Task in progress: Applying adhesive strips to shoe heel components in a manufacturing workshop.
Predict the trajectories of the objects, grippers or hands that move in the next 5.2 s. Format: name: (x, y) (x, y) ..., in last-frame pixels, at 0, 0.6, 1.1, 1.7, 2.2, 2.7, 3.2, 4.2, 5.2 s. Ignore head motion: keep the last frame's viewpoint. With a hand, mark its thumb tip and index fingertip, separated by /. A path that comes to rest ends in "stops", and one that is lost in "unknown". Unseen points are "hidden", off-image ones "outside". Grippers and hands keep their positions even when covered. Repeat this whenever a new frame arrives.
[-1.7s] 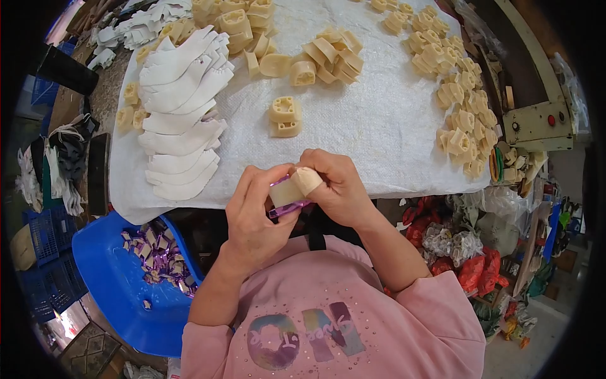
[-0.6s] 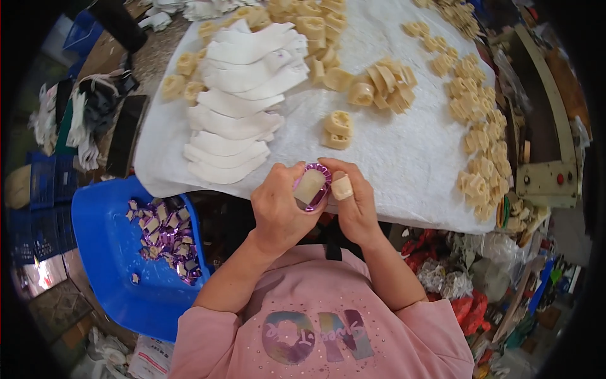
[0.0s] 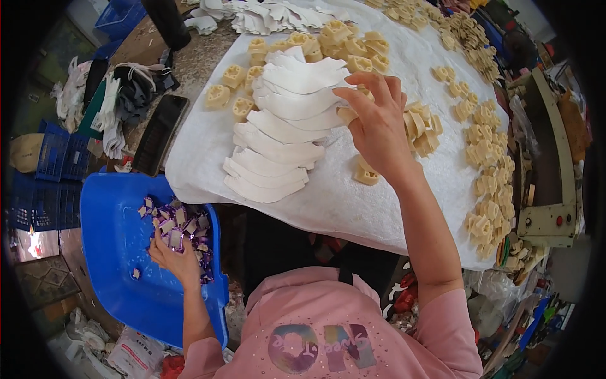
curved white and purple adhesive strip: hidden (292, 95) (325, 65) (315, 208) (324, 216) (328, 217) (320, 212) (330, 219) (330, 214)
left hand: (180, 238)/(162, 228) (312, 158)/(326, 128) (333, 177)/(334, 141) (332, 202)/(348, 189) (340, 212)/(355, 204) (339, 210)/(353, 210) (328, 207)/(340, 218) (338, 213)/(344, 227) (337, 215)/(351, 228)
right hand: (358, 117)/(340, 97) (341, 99)/(332, 97) (381, 118)/(374, 103) (369, 214)/(375, 205) (366, 225)/(371, 222) (367, 228)/(369, 221) (383, 227)/(383, 217) (368, 233)/(365, 220) (369, 235)/(368, 218)

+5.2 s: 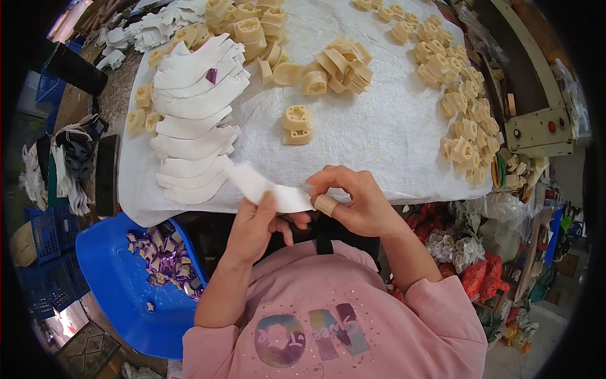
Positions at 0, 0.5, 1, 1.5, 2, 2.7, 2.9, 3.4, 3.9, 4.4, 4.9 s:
curved white and purple adhesive strip: (265, 191) (283, 192) (281, 185) (260, 178) (294, 158) (271, 167) (272, 174) (271, 186) (276, 184) (288, 190) (300, 193)
beige plastic shoe heel: (296, 117) (296, 117) (296, 117) (296, 117) (319, 98) (343, 154) (345, 166) (308, 202) (304, 189) (302, 187) (309, 189)
left hand: (272, 191)/(297, 198) (297, 213)/(304, 208) (300, 205)/(305, 196) (256, 175)/(280, 171) (300, 163)/(304, 153) (265, 167)/(280, 153) (260, 174)/(283, 158) (275, 193)/(295, 173) (278, 193)/(295, 170) (284, 193)/(289, 181) (293, 196)/(296, 183)
right hand: (319, 199)/(310, 182) (322, 209)/(324, 193) (315, 199)/(314, 173) (333, 154)/(321, 132) (323, 112)/(322, 101) (354, 162)/(345, 143) (355, 177)/(349, 153) (314, 198)/(324, 190) (314, 187)/(317, 177) (324, 201)/(315, 192) (320, 196)/(314, 189)

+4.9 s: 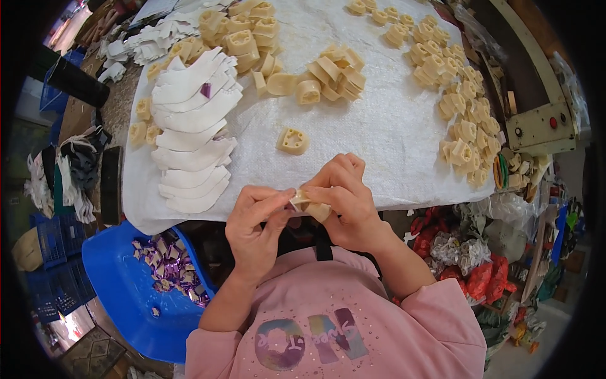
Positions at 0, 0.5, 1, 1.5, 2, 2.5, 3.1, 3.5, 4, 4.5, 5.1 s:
curved white and purple adhesive strip: (294, 203) (296, 188) (299, 173) (310, 196) (314, 212) (320, 215) (294, 206) (317, 204) (296, 210) (313, 229) (307, 222)
beige plastic shoe heel: (302, 198) (291, 199) (280, 199) (309, 205) (302, 206) (308, 207) (307, 203) (306, 204) (308, 222) (332, 245) (314, 230)
left hand: (286, 206)/(289, 192) (307, 210)/(299, 211) (277, 212)/(274, 212) (302, 218)/(301, 219) (296, 212)/(290, 218) (302, 218)/(297, 220) (307, 205)/(300, 198) (306, 212)/(298, 207) (299, 213)/(307, 174) (314, 237)/(316, 179) (308, 226)/(303, 187)
right hand: (315, 205)/(307, 199) (313, 222)/(303, 216) (309, 221)/(312, 204) (336, 198)/(318, 195) (326, 188)/(311, 171) (310, 203)/(300, 176) (316, 198)/(315, 190) (328, 204)/(317, 176) (311, 231)/(306, 192) (320, 213)/(310, 214) (321, 236)/(310, 205)

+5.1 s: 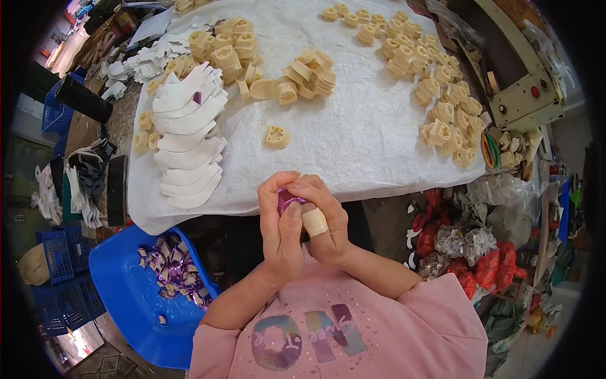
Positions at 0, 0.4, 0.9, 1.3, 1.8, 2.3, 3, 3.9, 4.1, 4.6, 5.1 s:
curved white and purple adhesive strip: (288, 200) (269, 194) (297, 221) (299, 231) (306, 228) (297, 187) (294, 202) hidden hidden hidden hidden
beige plastic shoe heel: (292, 204) (280, 198) (298, 206) (300, 220) (300, 215) (294, 204) (294, 207) hidden hidden hidden hidden
curved white and purple adhesive strip: hidden hidden hidden hidden hidden hidden hidden hidden hidden (192, 106) (221, 28)
left hand: (288, 203)/(283, 171) (263, 201)/(271, 157) (309, 219)/(292, 184) (304, 230)/(300, 197) (317, 216)/(288, 201) (313, 204)/(281, 195) (300, 224)/(295, 219) (165, 255)/(159, 255) (163, 214)/(157, 205) (205, 133)/(198, 114) (202, 138)/(197, 116)
right hand: (302, 213)/(288, 184) (308, 184)/(297, 161) (311, 196)/(307, 194) (307, 207)/(312, 208) (311, 194)/(297, 190) (306, 191)/(293, 178) (299, 204)/(303, 196) (213, 88)/(197, 83) (215, 91)/(207, 91) (208, 94)/(203, 92) (248, 30)/(244, 22)

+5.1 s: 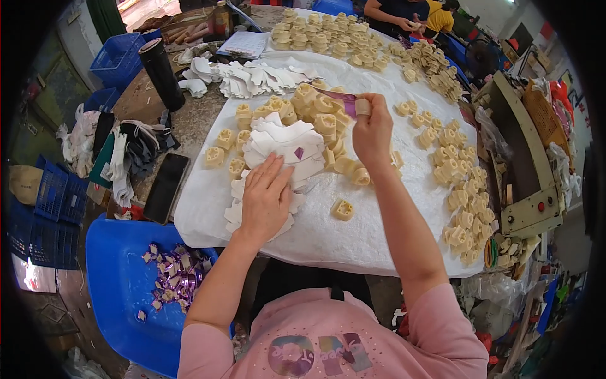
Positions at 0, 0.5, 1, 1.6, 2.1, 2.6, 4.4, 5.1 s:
curved white and purple adhesive strip: (339, 99) (302, 211) (318, 225) (329, 231) (329, 236) (333, 239) (363, 242) (351, 238)
beige plastic shoe heel: (343, 209) (343, 208) (367, 209) (351, 249) (350, 249) (345, 238) (351, 256) (352, 245)
left hand: (287, 186)/(292, 166) (291, 208)/(308, 199) (304, 222)/(320, 214) (325, 236)/(342, 227) (331, 242)/(342, 231) (332, 239)/(333, 235) (342, 259)/(351, 260) (341, 252)/(346, 249)
right hand: (360, 113)/(359, 105) (342, 220)/(341, 206) (374, 221)/(371, 204) (354, 248)/(365, 240) (354, 247)/(367, 242) (358, 252)/(354, 242) (376, 246)/(364, 238) (360, 247)/(348, 243)

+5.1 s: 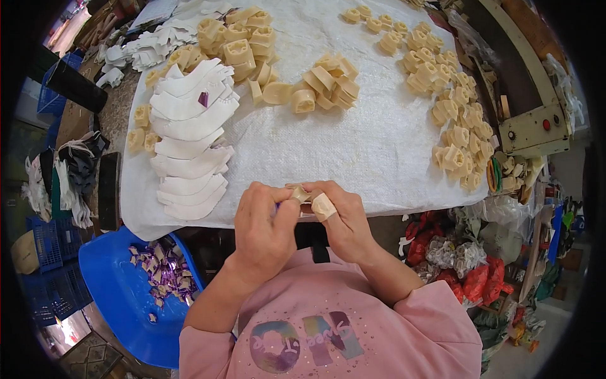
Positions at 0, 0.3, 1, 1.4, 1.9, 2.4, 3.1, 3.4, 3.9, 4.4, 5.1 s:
curved white and purple adhesive strip: (299, 187) (314, 219) (293, 199) (291, 200) (295, 198) (292, 195) (278, 196) (279, 186) (296, 189) (293, 218) (306, 211)
beige plastic shoe heel: (302, 196) (304, 216) (302, 199) (303, 197) (308, 197) (298, 213) (290, 205) (288, 200) (299, 190) (293, 205) (296, 201)
left hand: (291, 208)/(293, 205) (292, 218)/(288, 221) (301, 207)/(295, 196) (304, 204)/(296, 198) (312, 228)/(302, 215) (284, 202)/(285, 163) (278, 196)/(278, 168) (272, 196)/(275, 158) (312, 213)/(285, 165) (300, 216)/(296, 180) (315, 200)/(288, 186)
right hand: (313, 197)/(299, 193) (308, 204)/(297, 186) (306, 205)/(302, 192) (310, 198)/(311, 191) (313, 205)/(306, 170) (298, 204)/(291, 183) (302, 208)/(279, 187) (298, 201)/(283, 177) (297, 199)/(295, 180) (304, 190)/(306, 195) (313, 177)/(296, 179)

